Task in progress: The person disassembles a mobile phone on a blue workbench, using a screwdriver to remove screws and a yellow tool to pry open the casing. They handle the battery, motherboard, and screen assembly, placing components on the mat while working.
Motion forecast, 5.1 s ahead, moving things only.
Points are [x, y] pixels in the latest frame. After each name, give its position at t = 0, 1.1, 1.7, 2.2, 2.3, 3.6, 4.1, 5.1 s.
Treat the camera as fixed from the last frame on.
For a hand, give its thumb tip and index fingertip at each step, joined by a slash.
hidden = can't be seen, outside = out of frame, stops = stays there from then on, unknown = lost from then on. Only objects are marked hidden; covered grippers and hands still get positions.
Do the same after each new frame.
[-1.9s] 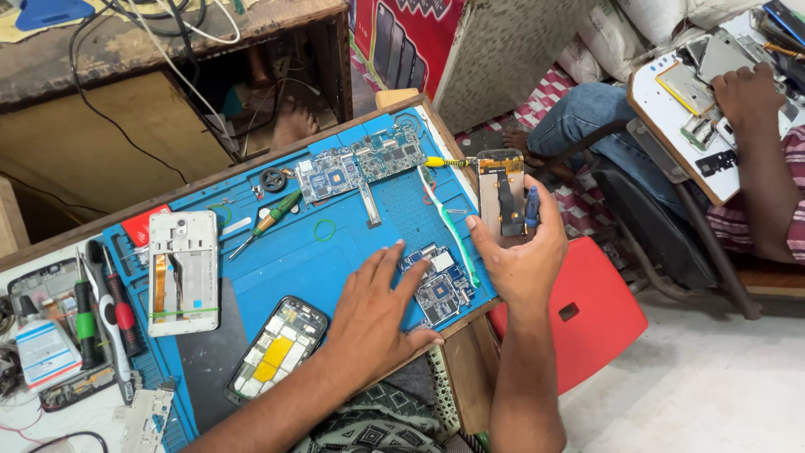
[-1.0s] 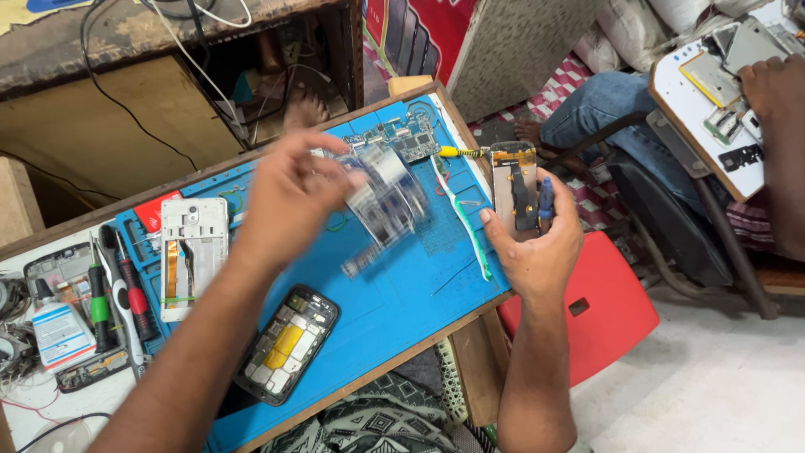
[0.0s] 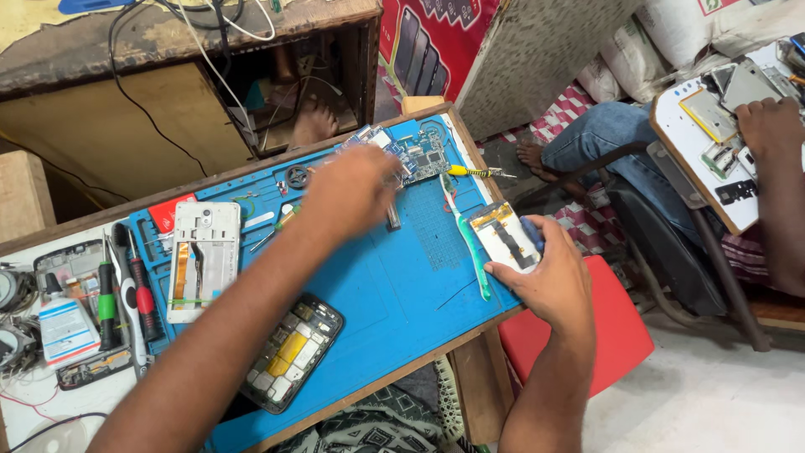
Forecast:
screen assembly with flex cable: [506, 239] [498, 255] [505, 256] [508, 278] stops
blue screwdriver: [532, 234] [525, 238] [535, 240] [550, 254] [546, 262] [531, 262] [533, 244] [527, 237]
yellow and black screwdriver: [460, 171] [460, 171] [503, 174] [502, 215] [499, 223] [487, 238] [490, 242] [471, 239]
left hand: [393, 191]/[392, 174] [435, 247]/[440, 232] [484, 172]/[490, 164] [489, 225]/[499, 206] [483, 232]/[498, 215] [484, 260]/[486, 243] [486, 274]/[489, 245] [479, 258]/[467, 233]
right hand: [488, 267]/[527, 223] [498, 245]/[518, 228] [512, 241]/[528, 229] [527, 241]/[541, 217] [507, 246]/[523, 226] [488, 253]/[499, 236] [502, 248]/[496, 237] [495, 245]/[488, 231]

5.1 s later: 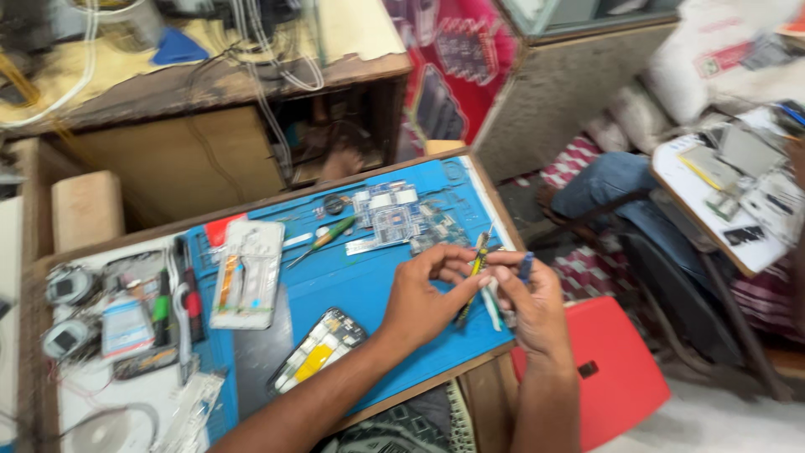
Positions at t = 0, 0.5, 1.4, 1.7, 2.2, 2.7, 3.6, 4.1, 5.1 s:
blue screwdriver: [526, 267] [496, 276] [473, 247] [483, 247] [493, 247] [464, 263] [437, 273] [443, 282] [442, 285]
yellow and black screwdriver: [475, 269] [471, 259] [468, 230] stops
white phone with green rubber band: [248, 274] [248, 274] [232, 266] [64, 277] outside [133, 260] [211, 268] [218, 267] [218, 267]
green and orange screwdriver: [328, 237] [328, 237] [328, 237] [328, 237] [328, 237] [328, 237] [328, 237] [337, 213] [292, 219]
left hand: [482, 283]/[472, 261] [460, 282]/[448, 263] [252, 299]/[203, 263] [76, 316]/[67, 276] outside [145, 323]/[115, 271] [312, 278]/[299, 245] [323, 227]/[316, 225] [394, 264]/[402, 191]
right hand: [497, 274]/[490, 262] [466, 283]/[467, 265] [453, 245]/[467, 228] [461, 246]/[475, 234] [472, 245]/[482, 236] [446, 254]/[455, 242] [421, 274]/[432, 252] [427, 278]/[434, 256] [425, 281]/[431, 259]

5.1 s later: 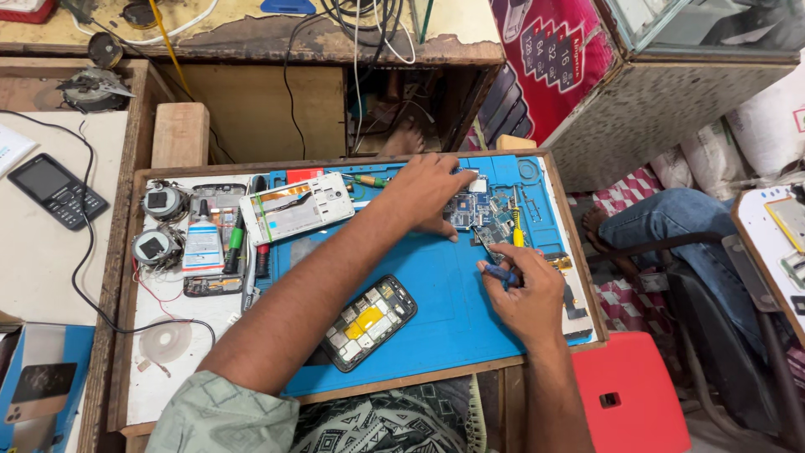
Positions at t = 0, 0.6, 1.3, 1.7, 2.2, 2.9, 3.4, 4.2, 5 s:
blue circuit board with white shields: [470, 204] [460, 204] [465, 204] [465, 200] [454, 207] [462, 234] [461, 244] hidden hidden
long teal circuit board: [493, 229] [495, 229] [509, 223] [518, 221] [542, 222] [539, 219] [532, 208] [436, 223] [413, 175]
blue screwdriver: [499, 273] [521, 260] [517, 253] [545, 249] [569, 264] [553, 253] [553, 260] [529, 259] [524, 266]
white and green toothbrush: hidden hidden hidden [515, 284] [515, 284] [515, 284] [515, 284] [515, 284] [522, 223]
left hand: [450, 244]/[474, 175] [435, 242]/[474, 160] [452, 236]/[469, 162] [454, 217]/[447, 183] [442, 216]/[443, 201] [443, 236]/[455, 196] [441, 240]/[457, 209] [434, 207]/[434, 174] [411, 157]/[407, 128]
right hand: [483, 265]/[494, 246] [494, 260]/[524, 234] [511, 249]/[523, 235] [544, 239]/[549, 225] [575, 236]/[583, 220] [540, 242]/[561, 219] [536, 235]/[554, 226] [514, 253]/[522, 239] [517, 266]/[520, 256]

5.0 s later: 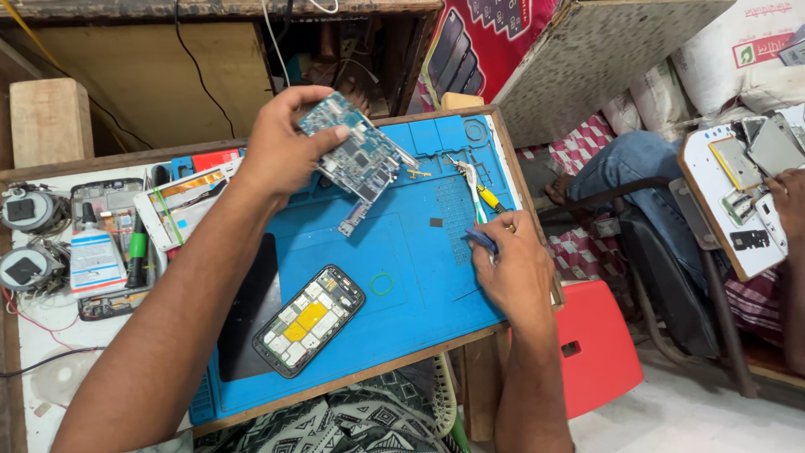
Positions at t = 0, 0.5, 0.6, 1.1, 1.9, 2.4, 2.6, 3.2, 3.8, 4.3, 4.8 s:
long teal circuit board: [352, 151] [401, 153] [407, 149] [412, 161] stops
blue screwdriver: [482, 240] [462, 237] [459, 236] [484, 242] [414, 249] [414, 250] [423, 252] [410, 299] [398, 297] [436, 301] [456, 268]
white and green toothbrush: [475, 196] [469, 199] [472, 199] [444, 257] stops
left hand: [345, 131]/[337, 96] [404, 137]/[405, 96] [411, 139]/[415, 100] [427, 188]/[435, 147] [382, 281]/[381, 268] [383, 274]/[384, 260] [378, 273]/[383, 268] [379, 271]/[385, 267] [379, 270]/[385, 269] [372, 275]/[379, 277] [375, 283]/[381, 286]
right hand: [475, 241]/[477, 230] [463, 248]/[472, 239] [463, 248]/[474, 238] [472, 244]/[471, 242] [404, 257]/[390, 263] [405, 258]/[394, 263] [413, 255]/[400, 262] [389, 274]/[390, 266] [379, 271]/[389, 269] [408, 282]/[409, 281] [436, 259]/[434, 245]

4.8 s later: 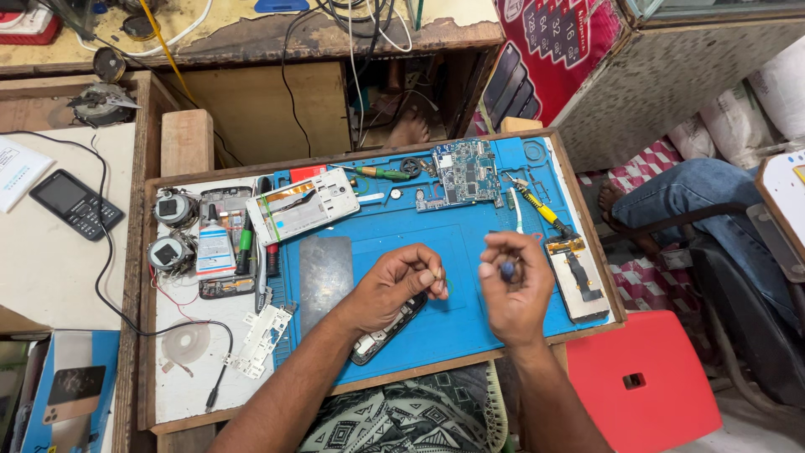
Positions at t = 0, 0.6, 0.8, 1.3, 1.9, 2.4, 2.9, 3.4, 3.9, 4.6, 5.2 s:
blue screwdriver: [507, 269] [493, 235] [452, 248] [453, 255] stops
yellow and black screwdriver: [546, 213] [546, 213] [546, 213] [540, 214] [579, 208] [491, 236] [490, 235] [493, 235] [494, 236] [557, 227] [613, 228]
left hand: [432, 276]/[437, 280] [424, 269]/[430, 274] [408, 252]/[417, 259] [384, 237]/[391, 246] [387, 236]/[393, 243] [390, 235]/[397, 244] stops
right hand: [489, 258]/[487, 245] [472, 251]/[489, 223] [447, 263]/[456, 233] [537, 224]/[560, 203] [576, 214]/[583, 206] [489, 243]/[493, 229] [487, 241]/[487, 230] [490, 241]/[487, 229] [492, 240]/[488, 231] [571, 231]/[566, 218] [601, 222]/[623, 212]

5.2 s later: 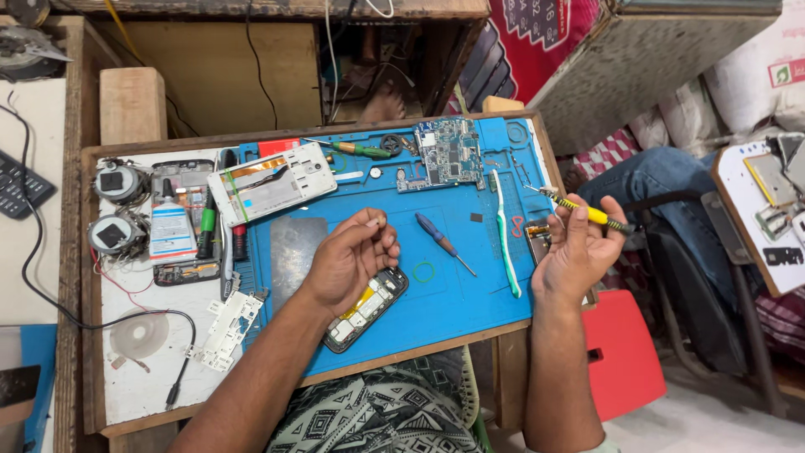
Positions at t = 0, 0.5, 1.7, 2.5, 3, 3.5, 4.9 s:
yellow and black screwdriver: [594, 215] [607, 215] [499, 249] [501, 245] [517, 231] [512, 234] [434, 259]
left hand: [374, 220]/[381, 227] [369, 222]/[377, 227] [394, 242]/[401, 248] [393, 232]/[400, 236] outside outside [371, 329]/[352, 270]
right hand: [586, 209]/[605, 200] [592, 210]/[624, 205] [477, 250]/[546, 242] [481, 248]/[550, 233] [501, 233]/[566, 227] [493, 235]/[561, 234] [422, 267]/[462, 237]

